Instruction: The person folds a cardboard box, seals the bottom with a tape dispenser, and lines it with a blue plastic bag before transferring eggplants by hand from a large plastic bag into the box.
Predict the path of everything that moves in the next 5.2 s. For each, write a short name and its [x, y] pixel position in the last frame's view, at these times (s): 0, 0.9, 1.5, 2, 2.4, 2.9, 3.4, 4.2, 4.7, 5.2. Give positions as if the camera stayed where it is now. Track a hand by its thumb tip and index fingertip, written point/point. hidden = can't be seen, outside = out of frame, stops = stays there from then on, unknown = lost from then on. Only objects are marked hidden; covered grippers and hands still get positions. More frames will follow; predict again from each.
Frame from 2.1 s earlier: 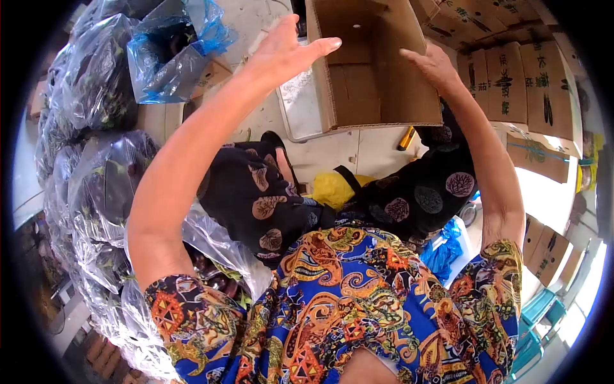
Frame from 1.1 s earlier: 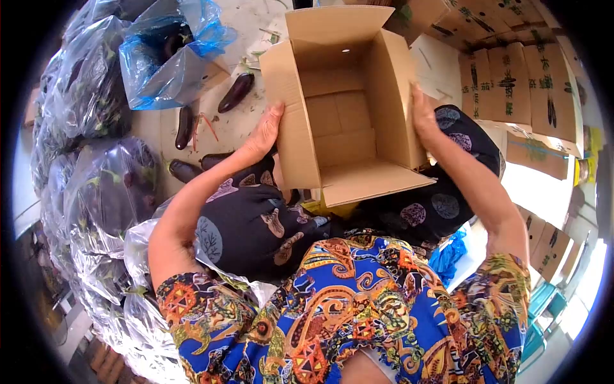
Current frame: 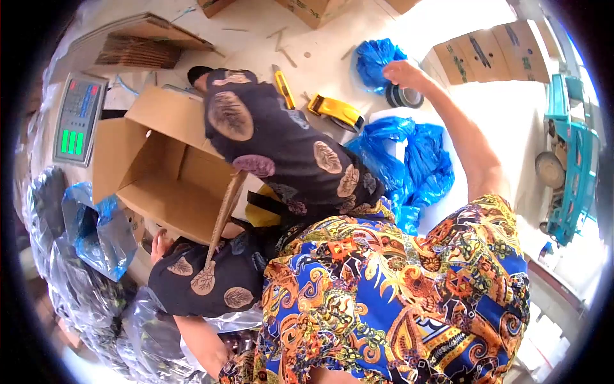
blue plastic liner bag: [389, 158] [387, 156] [367, 150] [186, 64] [114, 167] [153, 245] [129, 236] [126, 196] [116, 204] [131, 194]
left hand: [163, 241]/[172, 238] [110, 209]/[108, 197] [318, 112]/[323, 105] [83, 193]/[86, 181] [117, 273]/[120, 262] [135, 325]/[127, 311] [116, 282]/[107, 264] [112, 225]/[114, 217] [112, 226]/[110, 219] [121, 239]/[119, 233]
right hand: [383, 74]/[382, 72] [375, 137]/[374, 135] [351, 99]/[341, 92] [362, 169]/[355, 163] [288, 83]/[282, 72] [181, 197]/[185, 185] [135, 188]/[134, 159] [94, 143]/[103, 149] [90, 158]/[100, 157] [113, 112]/[127, 109]

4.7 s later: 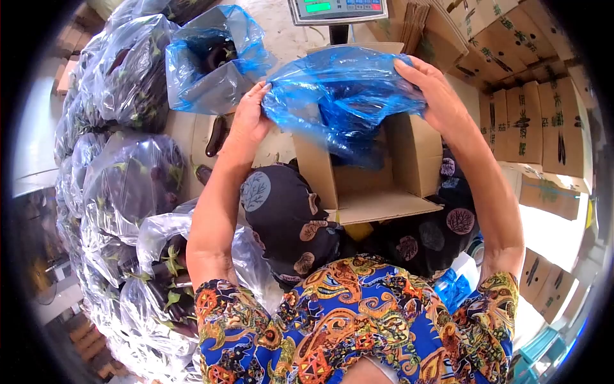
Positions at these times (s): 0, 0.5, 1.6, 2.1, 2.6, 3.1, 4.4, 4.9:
open cardboard box: [369, 149] [369, 149] [369, 149] [369, 149] [369, 149] [369, 149] [357, 158] [370, 145]
blue plastic liner bag: [343, 96] [356, 110] [366, 112] [361, 117] [363, 113] [379, 130] [358, 157] [370, 145]
left hand: [267, 84]/[273, 79] [251, 99]/[253, 93] [257, 96]/[263, 90] [250, 123]/[255, 127] [245, 96]/[251, 97] [307, 167]/[314, 171] [288, 163]/[293, 161] [271, 133]/[274, 133]
right hand: [397, 63]/[383, 66] [430, 76]/[429, 85] [467, 82]/[461, 86] [478, 19]/[468, 21] [437, 10]/[432, 13] [446, 71]/[446, 70] [360, 263]/[360, 262] [399, 237]/[395, 225]

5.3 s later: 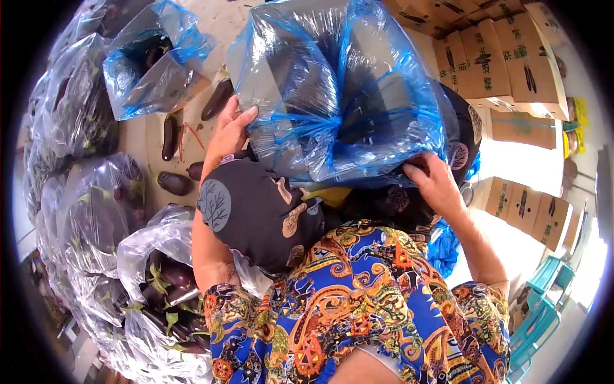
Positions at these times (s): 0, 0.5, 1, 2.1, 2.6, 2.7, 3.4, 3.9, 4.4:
open cardboard box: [341, 101] [333, 102] [318, 105] [337, 97] [327, 71] [332, 68] [301, 84] stops
blue plastic liner bag: [341, 101] [334, 102] [317, 106] [330, 91] [322, 60] [323, 60] [310, 69] [316, 59] [297, 77]
eggplant with long green stem: [197, 171] [197, 171] [197, 171] [197, 171] [197, 171] [197, 171] [197, 171] [209, 165] [122, 95]
left hand: [256, 107]/[254, 88] [249, 112]/[249, 94] [252, 117]/[251, 95] [276, 36]/[275, 30] [309, 96]/[305, 96] [293, 73]/[288, 69] [223, 131]/[222, 128] [215, 155]/[215, 170] [156, 71]/[155, 59]
right hand: [408, 167]/[409, 159] [402, 222]/[411, 216] [368, 138]/[388, 96] [368, 148]/[369, 147] [362, 136]/[358, 129] [367, 133]/[363, 124] [361, 136]/[355, 126] [335, 133]/[329, 126] [272, 67]/[267, 28]

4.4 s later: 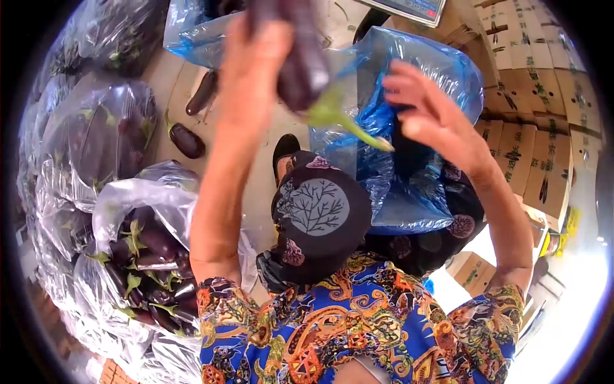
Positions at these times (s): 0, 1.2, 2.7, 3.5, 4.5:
open cardboard box: [398, 134] [398, 134] [397, 147] [379, 137] [385, 134]
blue plastic liner bag: [398, 130] [398, 130] [398, 142] [379, 134] [394, 125]
eggplant with long green stem: [293, 53] [399, 134] hidden hidden hidden
short plump eggplant: [186, 140] [193, 140] [390, 135] hidden hidden
left hand: [281, 34]/[269, 14] [197, 129]/[176, 142] [394, 123]/[395, 129] [218, 125]/[205, 112] [213, 226]/[200, 214]
right hand: [408, 123]/[400, 67] [388, 141]/[388, 129] [437, 76]/[440, 73] [438, 75]/[438, 72] [434, 67]/[419, 41]

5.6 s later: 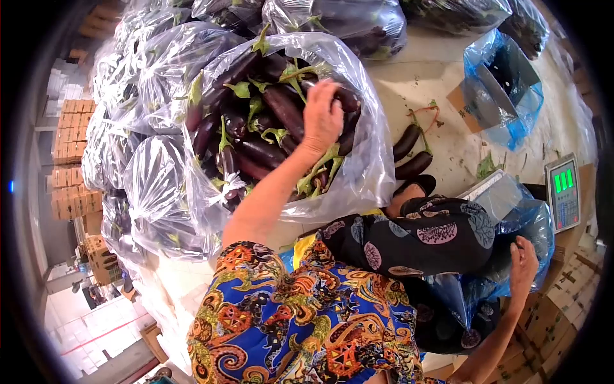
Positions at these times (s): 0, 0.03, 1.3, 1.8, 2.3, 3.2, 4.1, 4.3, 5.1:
large glossy purple eggplant: [338, 96] [336, 96] [536, 252] [513, 256] [510, 241] [506, 228] [499, 230] [509, 226] [546, 282]
dark eggplant with hooked stem: [194, 115] [194, 115] [194, 115] [194, 115] [194, 115] [194, 115] [198, 120] [203, 125] [546, 177]
purple eggplant with thin stem: [228, 159] [228, 159] [228, 159] [228, 159] [228, 159] [229, 150] [286, 150] [286, 150] hidden
large open clear bag of eggplants: [283, 130] [283, 130] [283, 130] [283, 130] [296, 133] [286, 136] stops
left hand: [338, 105]/[341, 88] [333, 105]/[336, 89] [538, 260]/[552, 217] [461, 221]/[474, 181] [382, 190]/[394, 173] [242, 157]/[224, 134] [209, 153]/[196, 140] [199, 147]/[196, 141] [556, 171]/[542, 185]
right hand: [516, 245]/[519, 239] [513, 247]/[516, 241] [529, 293]/[543, 275] [499, 284]/[510, 254] [507, 257]/[507, 237] [507, 241]/[507, 225] [500, 243]/[498, 229] [511, 239]/[509, 230] [549, 288]/[545, 270]

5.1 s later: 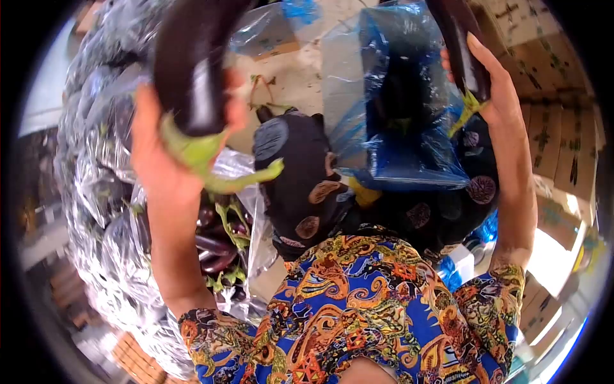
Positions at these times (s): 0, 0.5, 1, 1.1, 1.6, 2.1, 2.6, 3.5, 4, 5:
blue plastic liner bag: [398, 101] [398, 101] [398, 101] [398, 101] [398, 101] [398, 101] [390, 110] [386, 119] stops
large glossy purple eggplant: [462, 43] [491, 89] [490, 98] [492, 100] [480, 96] [511, 84] [510, 86] [492, 82] [464, 76] [421, 74]
dark eggplant with hooked stem: [195, 62] [408, 104] [393, 128] [395, 131] [388, 149] stops
left hand: [137, 95]/[213, 63] [406, 122]/[396, 108] [378, 155]/[379, 128] [377, 160]/[379, 133] [371, 167]/[373, 157] [422, 101]/[413, 71] [417, 87]/[403, 89] [399, 144]/[389, 118] [391, 173]/[401, 150] [418, 56]/[417, 46]
right hand: [475, 42]/[448, 37] [510, 68]/[482, 64] [511, 81]/[473, 67] [513, 84]/[474, 69] [498, 82]/[462, 76] [528, 84]/[502, 71] [529, 85]/[502, 73] [510, 77]/[479, 67] [475, 65]/[447, 69] [436, 114]/[436, 65]

